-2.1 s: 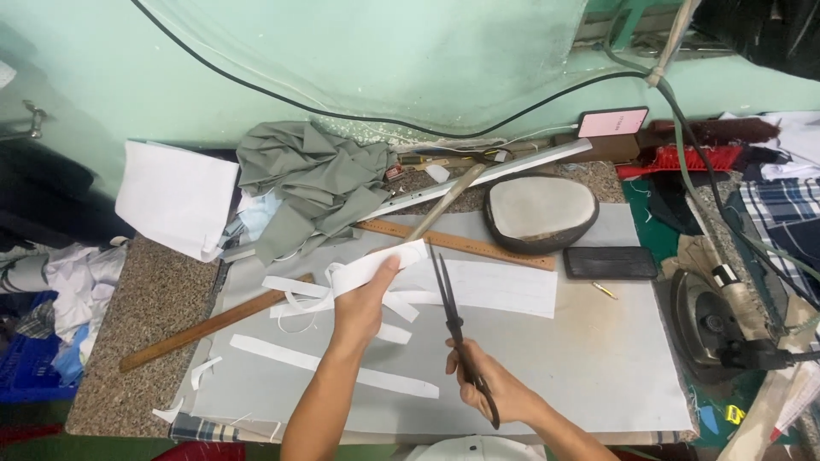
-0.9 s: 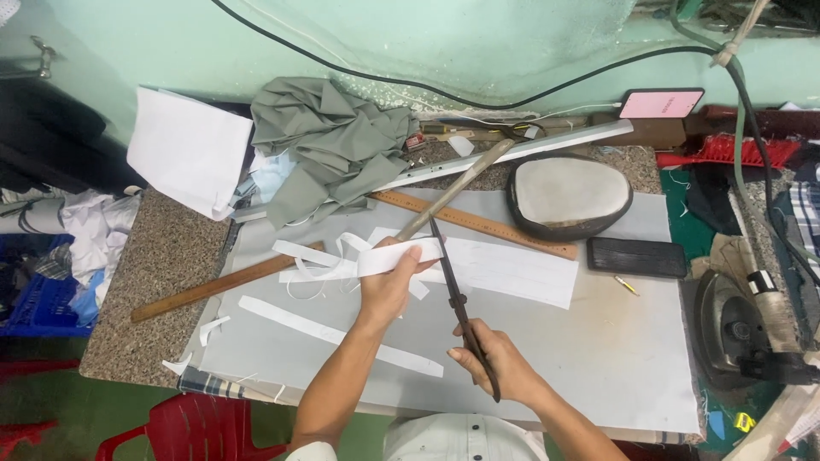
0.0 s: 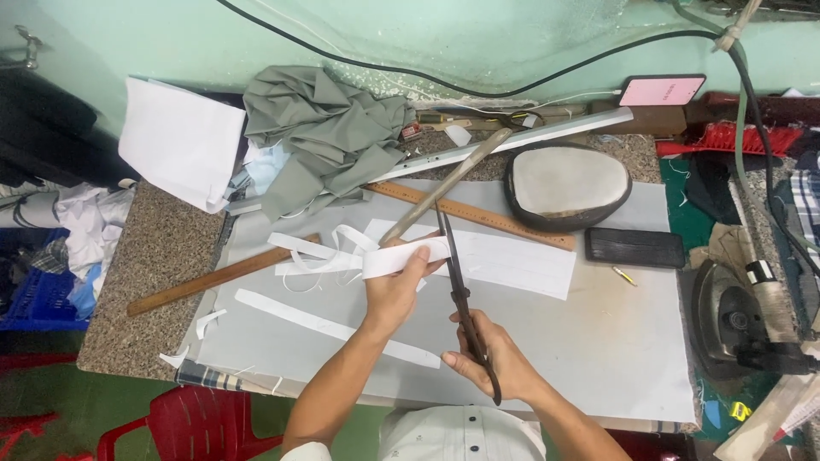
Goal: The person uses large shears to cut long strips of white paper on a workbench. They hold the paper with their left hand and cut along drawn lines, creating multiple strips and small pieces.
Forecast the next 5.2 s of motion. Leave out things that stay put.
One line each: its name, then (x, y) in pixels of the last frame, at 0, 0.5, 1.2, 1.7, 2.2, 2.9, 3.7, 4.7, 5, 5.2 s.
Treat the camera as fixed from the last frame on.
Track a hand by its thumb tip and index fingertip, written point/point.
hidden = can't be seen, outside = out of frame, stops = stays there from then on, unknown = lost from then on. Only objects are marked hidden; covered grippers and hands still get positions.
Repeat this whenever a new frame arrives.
right hand: (444, 356)/(450, 325) (448, 354)/(454, 330) (448, 350)/(456, 328) (451, 348)/(459, 331) (450, 350)/(456, 328) (452, 347)/(457, 331) (453, 345)/(458, 331) (457, 346)/(463, 332) stops

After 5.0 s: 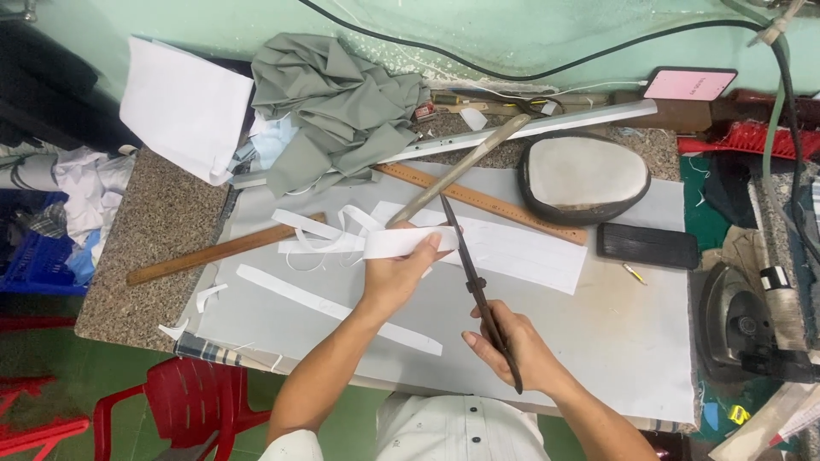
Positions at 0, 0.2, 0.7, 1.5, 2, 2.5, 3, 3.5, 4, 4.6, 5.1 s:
wide white paper strip: (401, 242) (401, 241) (401, 237) (401, 233) (402, 231) (402, 230) (402, 228) (402, 227) (403, 224) stops

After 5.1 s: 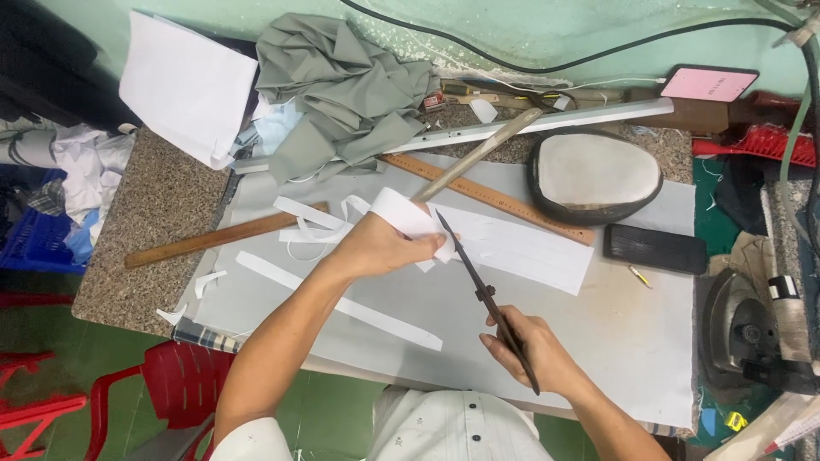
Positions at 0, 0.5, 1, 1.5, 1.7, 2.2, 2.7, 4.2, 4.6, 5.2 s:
large dark shears: (484, 293) (485, 295) (484, 297) (484, 297) (483, 297) (517, 261) (520, 294) (497, 277) (490, 291) (487, 302)
wide white paper strip: (409, 216) (408, 215) (407, 215) (407, 214) (408, 213) (441, 278) (391, 272) (473, 281) (466, 254) (437, 268)
left hand: (439, 238)/(434, 251) (439, 242)/(428, 252) (434, 243)/(427, 253) (434, 244)/(429, 254) (435, 244)/(430, 254) (460, 286)/(468, 268) (317, 220)/(337, 218) (467, 270)/(468, 270) (461, 240)/(461, 244) (441, 251)/(431, 259)
right hand: (485, 339)/(490, 330) (487, 341)/(491, 331) (486, 341)/(489, 331) (486, 341)/(490, 332) (485, 343)/(491, 335) (476, 314)/(494, 296) (501, 340)/(514, 327) (488, 358)/(479, 310) (485, 375)/(470, 316) (486, 365)/(492, 346)

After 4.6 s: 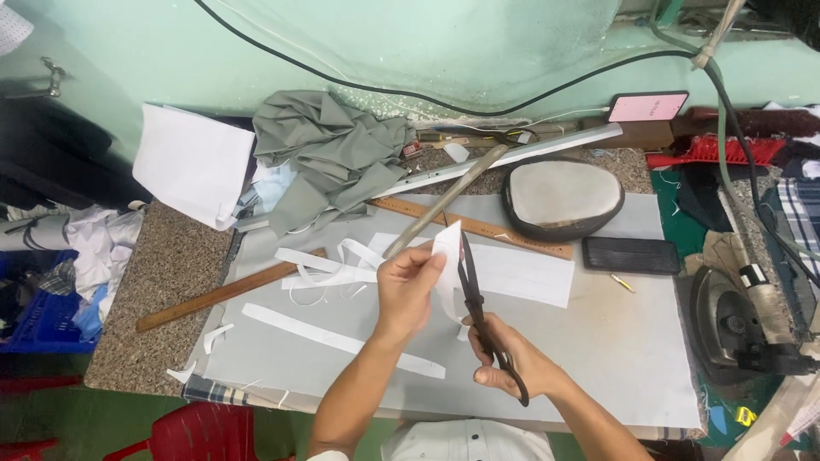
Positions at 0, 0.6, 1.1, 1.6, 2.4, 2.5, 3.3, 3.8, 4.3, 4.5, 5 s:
large dark shears: (474, 301) (476, 315) (509, 242) (468, 303) stops
wide white paper strip: (447, 269) (424, 285) (469, 307) (449, 274) (443, 269) stops
left hand: (441, 257)/(441, 261) (426, 271)/(417, 277) (482, 292)/(479, 292) (436, 249)/(438, 263) (428, 249)/(429, 263) stops
right hand: (477, 376)/(461, 328) (482, 373)/(488, 358) (480, 308)/(482, 267) (469, 373)/(460, 338) (459, 365)/(460, 342) (459, 363)/(460, 341) (458, 361)/(457, 336) (459, 357)/(461, 337) stops

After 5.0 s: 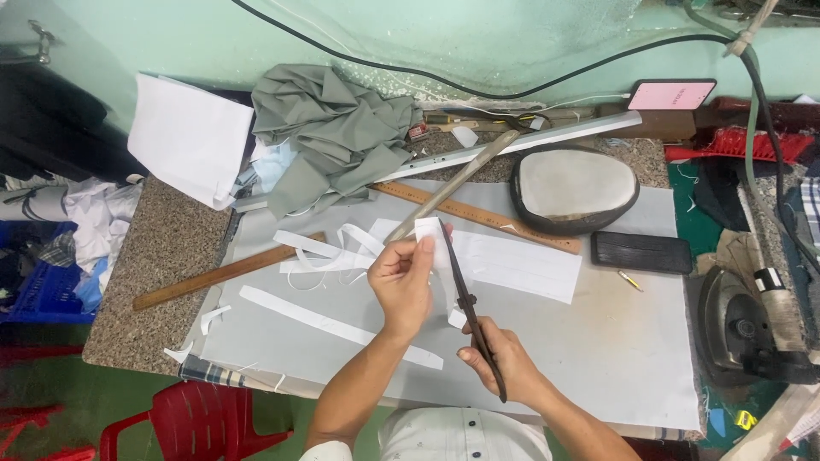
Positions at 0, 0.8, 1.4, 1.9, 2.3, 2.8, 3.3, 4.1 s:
left hand: (426, 241)/(425, 259) (443, 254)/(443, 271) (444, 256)/(444, 270) (444, 256)/(443, 276) (444, 255)/(441, 278) (443, 253)/(440, 277) (444, 254)/(441, 276) (437, 259)/(436, 271)

